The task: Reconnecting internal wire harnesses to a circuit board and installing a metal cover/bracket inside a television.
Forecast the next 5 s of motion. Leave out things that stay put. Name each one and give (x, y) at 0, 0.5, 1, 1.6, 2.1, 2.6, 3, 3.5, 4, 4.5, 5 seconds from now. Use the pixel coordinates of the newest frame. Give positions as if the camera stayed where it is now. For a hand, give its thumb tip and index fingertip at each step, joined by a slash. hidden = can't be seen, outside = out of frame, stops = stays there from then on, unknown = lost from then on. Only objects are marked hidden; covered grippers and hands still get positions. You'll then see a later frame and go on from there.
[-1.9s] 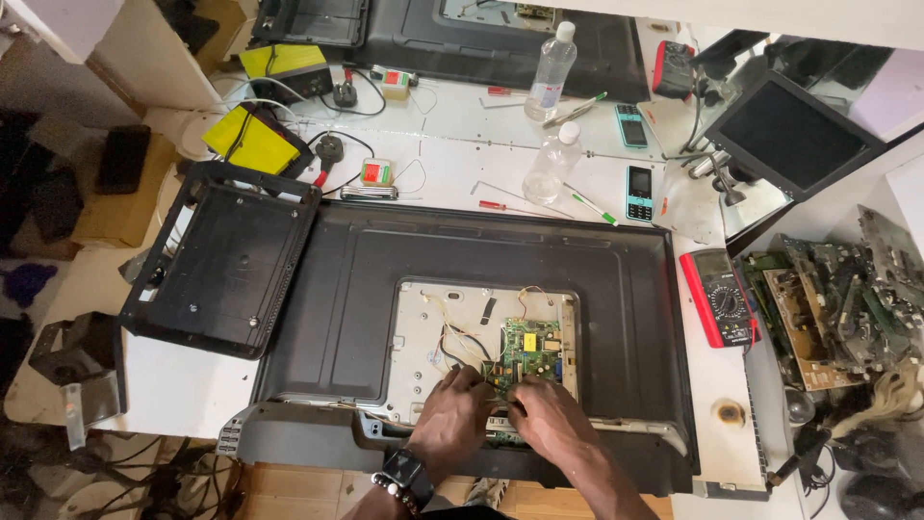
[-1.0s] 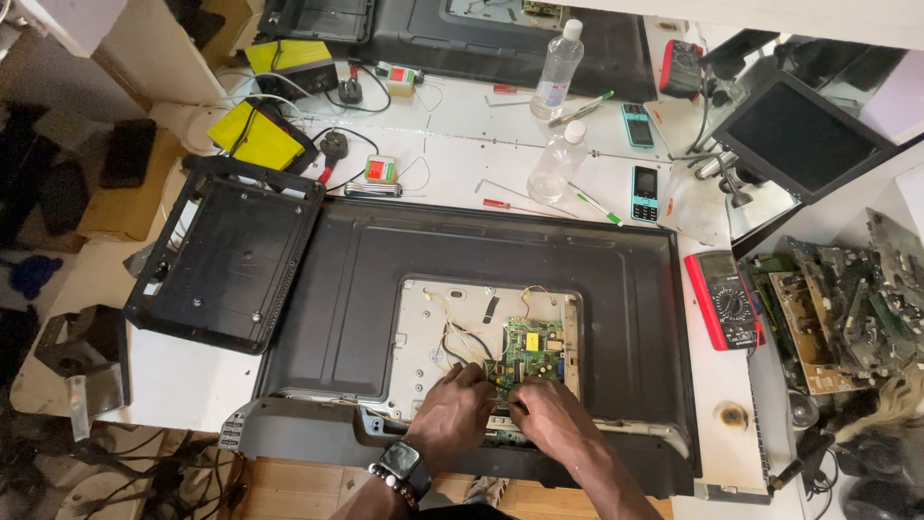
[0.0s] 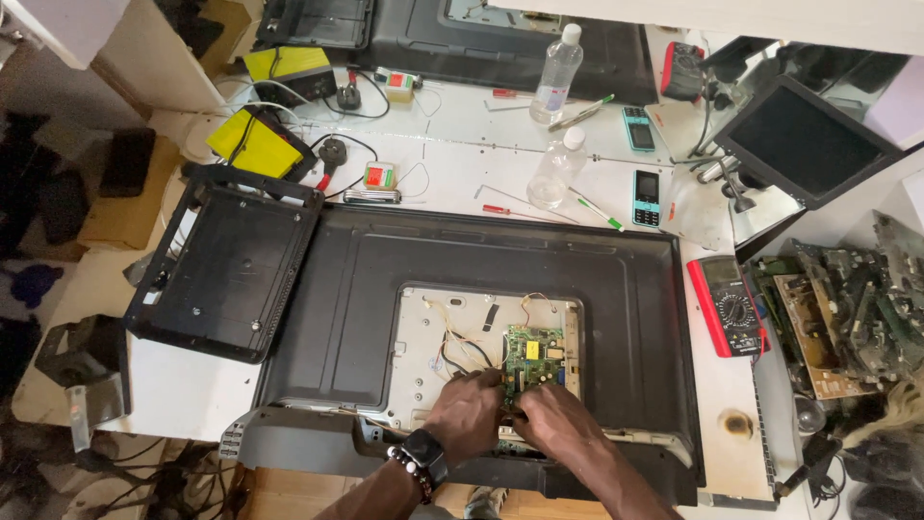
cream wire harness with white connector: (453, 338) (453, 338) (453, 338) (453, 338) (453, 338) (453, 338) (453, 338) (452, 336) (477, 327) (503, 331) (501, 347)
left hand: (490, 416)/(492, 417) (500, 417)/(493, 408) (492, 408)/(494, 411) (500, 405)/(500, 405) (504, 403)/(500, 410) (461, 410)/(457, 407) (457, 387)/(449, 373) (430, 319)/(448, 332) (473, 340)/(469, 346) (483, 343)/(478, 340) (474, 349)/(468, 360)
right hand: (521, 420)/(534, 428) (525, 415)/(539, 425) (518, 414)/(526, 414) (514, 414)/(532, 420) (514, 418)/(531, 420) (501, 405)/(503, 387) (481, 352)/(511, 336) (476, 329)/(469, 325) (474, 310)/(474, 299) (542, 313)/(548, 296) (548, 340)/(552, 329)

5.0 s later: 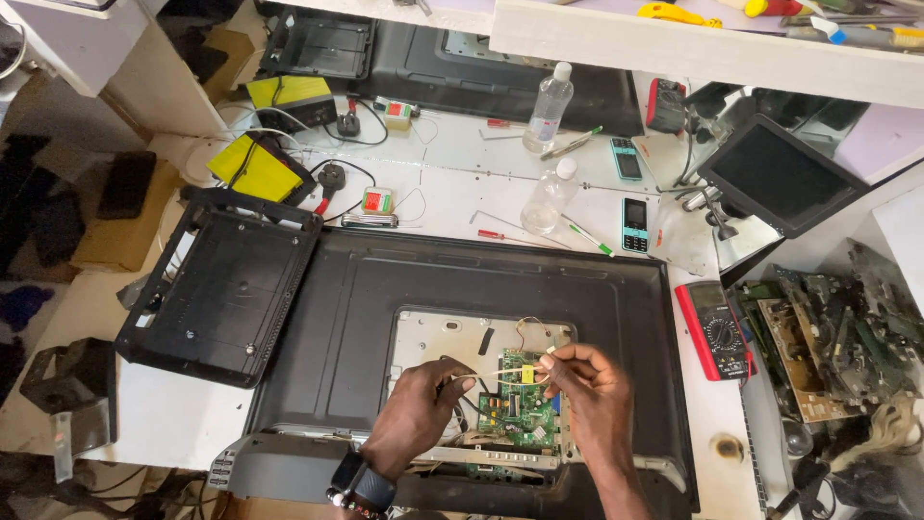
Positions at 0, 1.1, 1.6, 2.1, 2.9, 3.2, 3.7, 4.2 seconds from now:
cream wire harness with white connector: (500, 373) (517, 418) (513, 416) (484, 427) (471, 429) stops
left hand: (475, 375)/(468, 386) (483, 423)/(483, 411) (486, 417)/(485, 411) (474, 460)/(478, 424) (452, 435)/(464, 428) (449, 441)/(462, 419) (463, 446)/(469, 431) (463, 449)/(465, 429)
right hand: (546, 367)/(551, 355) (571, 422)/(565, 420) (560, 422)/(554, 416) (502, 425)/(497, 421) (510, 426)/(488, 421) (497, 427)/(484, 424) stops

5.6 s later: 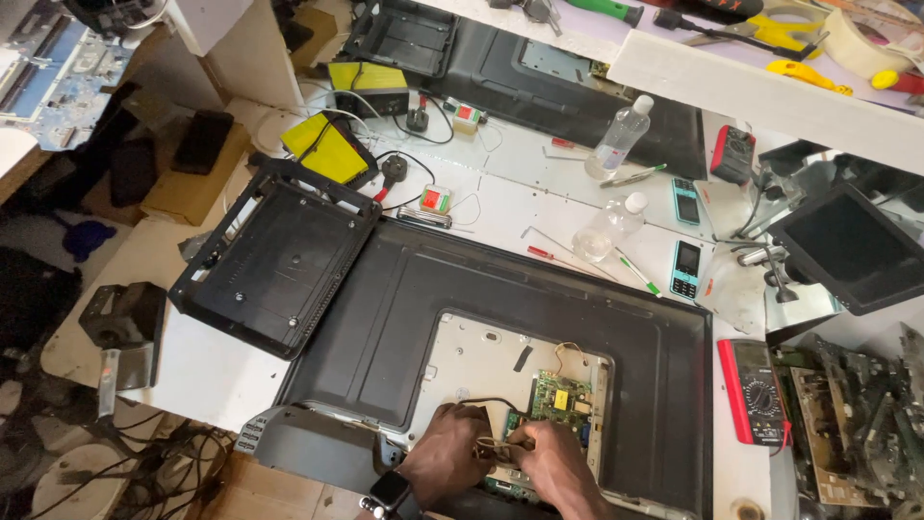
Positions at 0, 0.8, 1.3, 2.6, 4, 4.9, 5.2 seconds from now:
cream wire harness with white connector: (492, 446) (474, 455) (484, 448) (496, 432) (495, 419) (486, 402) (497, 410)
left hand: (489, 461)/(486, 448) (456, 463)/(448, 474) (478, 451)/(438, 467) (500, 414)/(502, 409) (493, 420)/(490, 413) (472, 459)/(493, 421) (492, 419)/(509, 393)
right hand: (507, 450)/(506, 452) (477, 415)/(475, 397) (502, 391)/(502, 382) (556, 480)/(550, 468) (494, 457)/(502, 425) (471, 458)/(490, 410) (497, 455)/(507, 405)

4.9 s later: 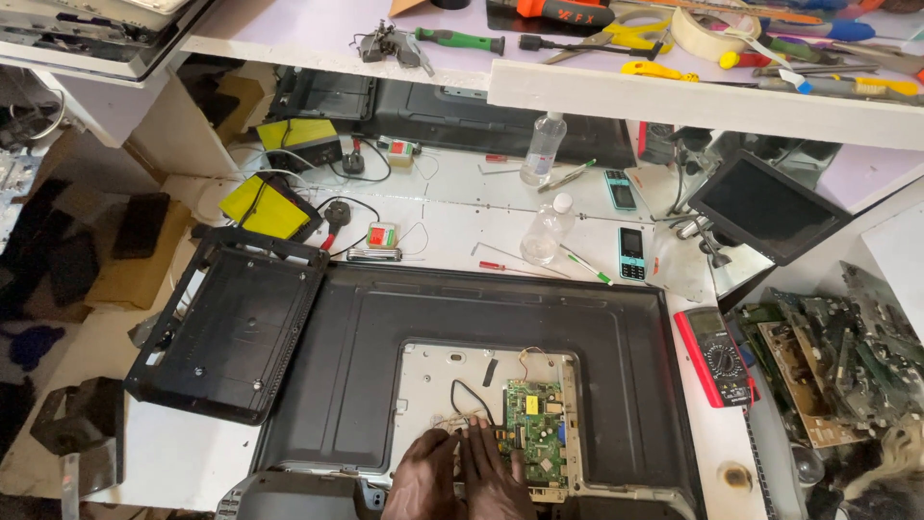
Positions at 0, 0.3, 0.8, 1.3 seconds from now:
left hand: (449, 484)/(464, 441) (463, 439)/(476, 410) (446, 455)/(463, 447) (492, 513)/(479, 497)
right hand: (453, 483)/(462, 430) (472, 474)/(473, 423) (586, 509)/(587, 469) outside/(617, 494)

